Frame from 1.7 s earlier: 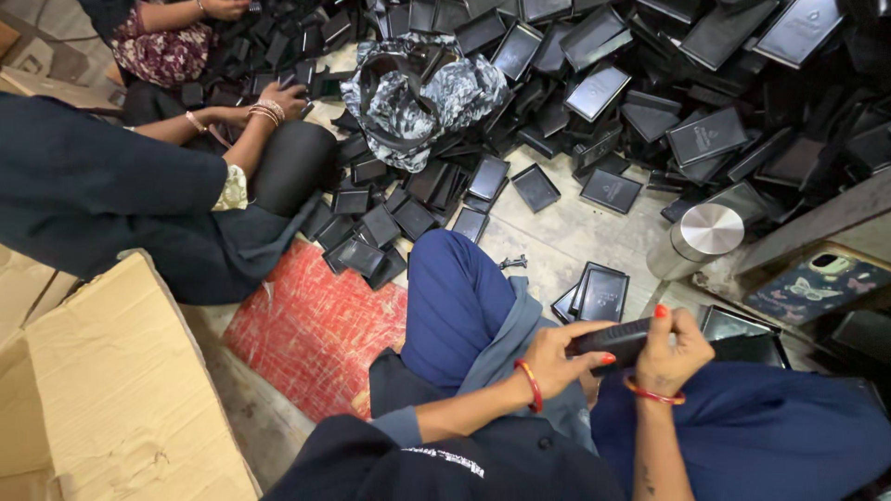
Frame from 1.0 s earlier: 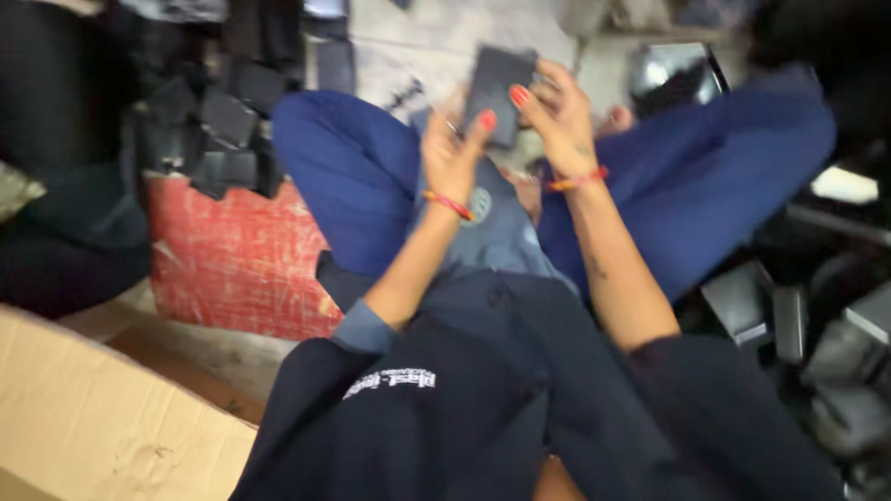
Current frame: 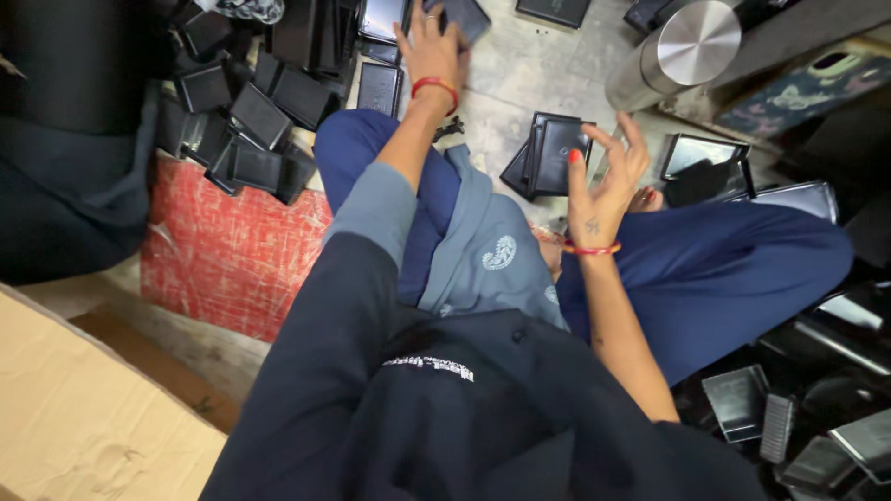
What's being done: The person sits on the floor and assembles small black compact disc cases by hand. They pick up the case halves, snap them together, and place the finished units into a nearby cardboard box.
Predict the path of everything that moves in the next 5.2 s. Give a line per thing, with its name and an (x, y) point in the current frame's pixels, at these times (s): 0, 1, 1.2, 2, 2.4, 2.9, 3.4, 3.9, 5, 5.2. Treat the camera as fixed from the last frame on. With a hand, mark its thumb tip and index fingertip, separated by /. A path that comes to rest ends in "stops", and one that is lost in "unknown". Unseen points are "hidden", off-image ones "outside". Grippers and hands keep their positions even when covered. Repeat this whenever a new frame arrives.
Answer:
black plastic case half: (462, 17) (337, 101) (335, 99) (475, 176) (469, 185) (517, 184) (554, 221) (534, 198) (562, 149) (562, 149)
black plastic case half: hidden hidden outside (537, 150) (523, 164) hidden hidden hidden hidden hidden
black plastic case half: (383, 17) (383, 17) (383, 17) (383, 17) (383, 17) (383, 17) (383, 17) (383, 17) (564, 72) (607, 124)
left hand: (474, 49)/(461, 23) (380, 105)/(413, 57) (368, 102)/(410, 56) (500, 148)/(510, 108) (490, 173)/(474, 119) (511, 157)/(505, 116) (561, 240)/(548, 166) (509, 213)/(506, 184) (540, 133)/(539, 59) (527, 127)/(531, 82)
right hand: (575, 158)/(588, 130) (440, 45)/(436, 32) (400, 49)/outside (551, 132)/(547, 104) (533, 155)/(522, 116) (531, 161)/(527, 124) (577, 194)/(561, 169) (548, 156)/(556, 161) (569, 156)/(610, 101) (604, 150)/(634, 101)

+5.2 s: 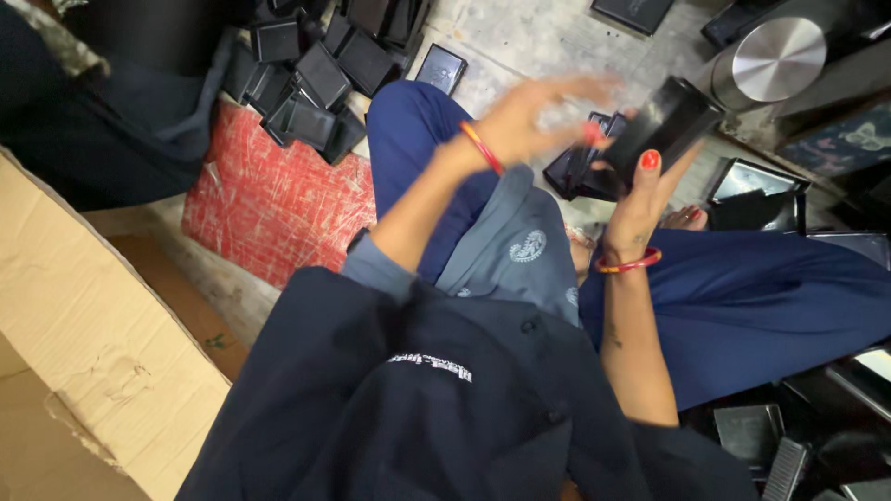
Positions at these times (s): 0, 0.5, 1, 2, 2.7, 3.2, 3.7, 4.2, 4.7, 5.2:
black plastic case half: (664, 129) (684, 121) (603, 160) hidden hidden hidden hidden hidden hidden hidden
black plastic case half: (440, 70) (453, 68) (548, 141) (577, 191) (593, 183) (613, 153) (590, 150) (595, 152) (595, 161) (615, 148)
stack of black plastic cases: (571, 170) (571, 170) (571, 170) (571, 170) (571, 170) (571, 170) (576, 174) (582, 168) (586, 173) (604, 166)
left hand: (580, 124)/(593, 80) (464, 95)/(436, 69) (529, 137)/(536, 105) (550, 194)/(563, 158) (570, 174)/(570, 152) (592, 168)/(581, 124) (576, 157)/(582, 131) (570, 169)/(578, 130) (574, 176)/(574, 137) (594, 183)/(596, 101)
right hand: (656, 157)/(695, 115) (644, 139)/(732, 111) (610, 154)/(620, 109) (570, 162)/(586, 121) unknown

